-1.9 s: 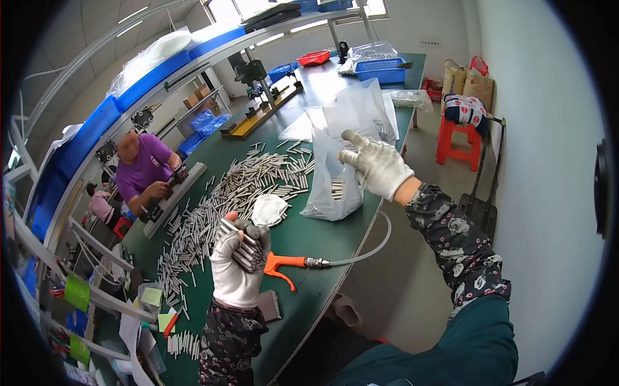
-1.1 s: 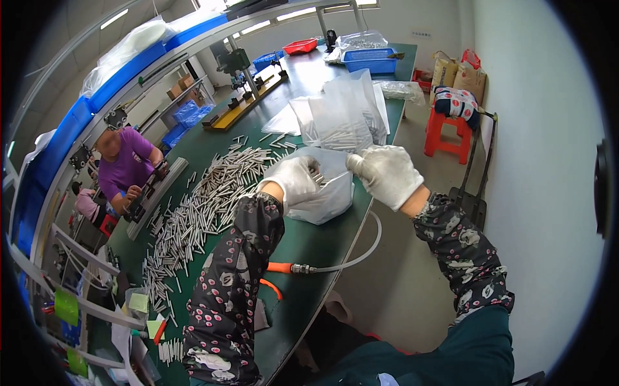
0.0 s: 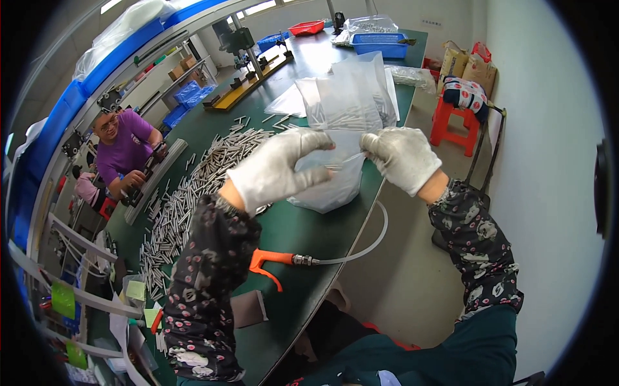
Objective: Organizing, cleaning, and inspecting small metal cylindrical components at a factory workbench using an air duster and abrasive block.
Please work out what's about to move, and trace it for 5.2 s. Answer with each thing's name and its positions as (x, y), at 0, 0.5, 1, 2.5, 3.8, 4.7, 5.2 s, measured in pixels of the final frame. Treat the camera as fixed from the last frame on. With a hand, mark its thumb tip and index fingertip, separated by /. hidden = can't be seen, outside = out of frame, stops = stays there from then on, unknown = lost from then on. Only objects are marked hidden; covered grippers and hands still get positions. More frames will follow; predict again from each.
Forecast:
translucent plastic bag of pins: (334, 179) (317, 144) (325, 162) stops
orange air duster gun: (270, 258) (270, 258) (270, 258) (266, 250) (286, 202) stops
red-handled needle file: hidden hidden hidden (231, 305) (220, 314) (191, 345) (191, 345)
left hand: (323, 180)/(332, 149) (252, 128)/(258, 128) (253, 177)/(258, 147) (205, 338)/(195, 327) (222, 329)/(219, 328) (186, 319)/(178, 317) (160, 245)/(149, 239)
right hand: (373, 151)/(369, 148) (362, 105)/(361, 97) (365, 182)/(362, 164) (321, 254)/(305, 237) (268, 320)/(246, 291) (214, 271)/(192, 248) (193, 188)/(202, 168)

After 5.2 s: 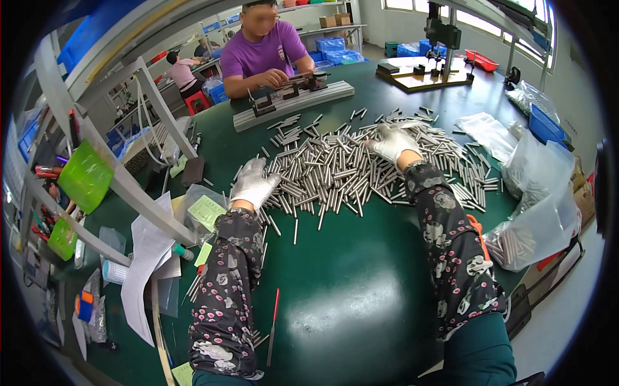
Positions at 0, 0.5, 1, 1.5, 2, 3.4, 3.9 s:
large batch of metal pins: (324, 164) (319, 176) (334, 207) (352, 256) (353, 301) (349, 308) (349, 308)
pale paper label: (408, 124) (383, 134) stops
left hand: (277, 175)/(262, 159) (322, 185)/(300, 160) (336, 222)/(319, 191) (350, 263)/(336, 237) (351, 308)/(338, 282) (369, 380)/(373, 356) (369, 364)/(374, 346)
right hand: (365, 144)/(380, 129) (323, 174)/(338, 152) (333, 217)/(347, 192) (347, 263)/(358, 233) (356, 301)/(364, 272) (396, 369)/(401, 351) (404, 348)/(392, 344)

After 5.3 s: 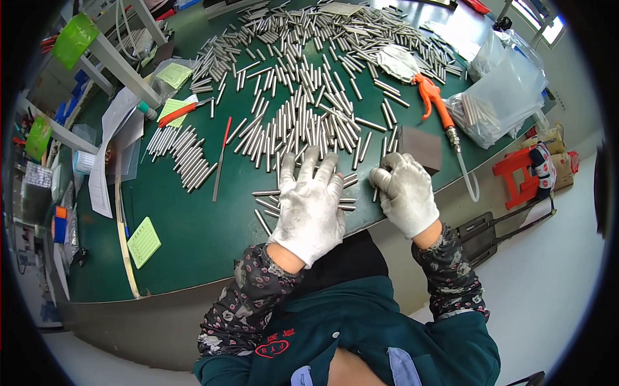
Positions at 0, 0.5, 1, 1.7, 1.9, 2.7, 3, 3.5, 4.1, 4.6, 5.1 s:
row of metal pins: (343, 198) (340, 212) (318, 196) (333, 208) (341, 205) (342, 210) (331, 210) (332, 211) (332, 210) (310, 220) (303, 220)
left hand: (329, 208)/(336, 177) (314, 217)/(332, 200) (312, 205)/(303, 190) (320, 219)/(316, 209) (320, 217)/(322, 201) (316, 209)/(309, 205) (291, 203)/(281, 192) (280, 231)/(278, 202) (281, 225)/(267, 215) (293, 239)/(272, 217) (261, 251)/(256, 242)
right hand: (383, 186)/(374, 180) (358, 213)/(352, 199) (341, 220)/(331, 196) (334, 228)/(335, 185) (341, 225)/(340, 183) (339, 229)/(328, 185) (324, 228)/(327, 183) (324, 226)/(325, 187) (323, 227)/(324, 187) (310, 242)/(312, 191) (306, 246)/(301, 202)

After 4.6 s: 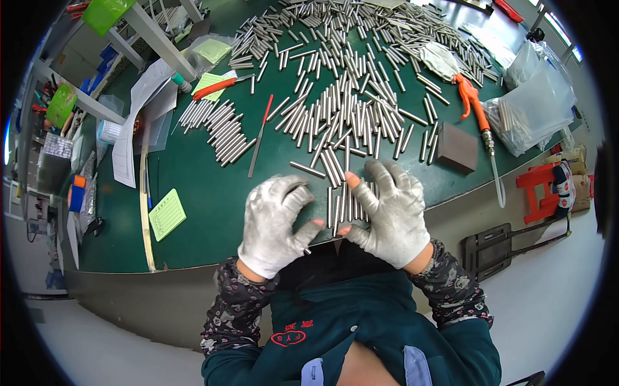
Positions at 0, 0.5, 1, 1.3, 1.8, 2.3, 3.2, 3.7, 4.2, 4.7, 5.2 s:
left hand: (327, 224)/(307, 199) (291, 233)/(288, 224) (335, 235)/(323, 191) (333, 223)/(324, 189) (304, 178)/(303, 167) (297, 179)/(289, 179) (312, 240)/(305, 195) (327, 238)/(328, 190) (315, 173)/(327, 165) (288, 185)/(276, 182) (303, 213)/(291, 213)
right hand: (343, 228)/(351, 177) (340, 232)/(339, 187) (349, 236)/(355, 179) (354, 225)/(356, 178) (343, 166)/(349, 153) (347, 157)/(340, 146) (404, 208)/(402, 192) (373, 229)/(369, 179) (375, 219)/(370, 180) stops

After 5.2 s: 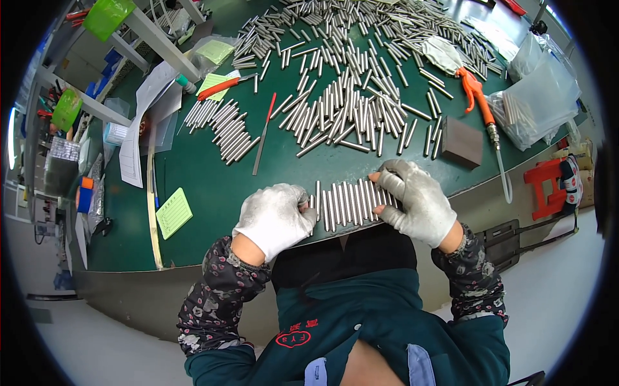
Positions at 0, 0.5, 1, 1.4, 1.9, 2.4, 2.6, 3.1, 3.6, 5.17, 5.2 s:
brown abrasive block: (461, 142) (461, 142) (461, 142) (461, 142) (456, 134) (446, 86) stops
row of metal pins: (350, 204) (351, 204) (345, 207) (336, 210) (343, 204) (344, 203) (344, 204) (344, 204) (345, 204) (353, 205) (353, 205)
left hand: (308, 210)/(296, 211) (300, 222)/(316, 214) (323, 237)/(322, 184) (315, 246)/(309, 185) (322, 238)/(305, 183) (319, 233)/(305, 185) (317, 232)/(304, 186) (316, 231)/(305, 188) stops
right hand: (381, 213)/(376, 177) (378, 219)/(377, 174) (368, 232)/(356, 179) (362, 232)/(355, 175) (467, 154)/(459, 110) (437, 137)/(445, 132) (443, 145)/(445, 134) (440, 127)/(441, 114) (446, 155)/(438, 147) (403, 205)/(396, 167) (403, 210)/(394, 169)

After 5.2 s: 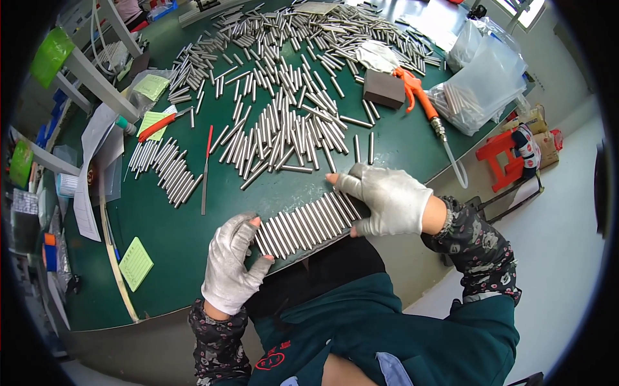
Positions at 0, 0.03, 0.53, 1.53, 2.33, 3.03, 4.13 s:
row of metal pins: (306, 226) (306, 226) (305, 225) (319, 221) (305, 223) stops
left hand: (273, 257)/(258, 218) (272, 257)/(258, 219) (268, 256)/(256, 220) (321, 258)/(310, 192) (277, 225)/(228, 168) (232, 216)/(194, 179) unknown
right hand: (356, 216)/(342, 180) (357, 220)/(341, 182) (355, 222)/(344, 183) (359, 205)/(332, 186) (358, 147)/(369, 135) (370, 163)/(370, 158) (343, 148)/(356, 118)

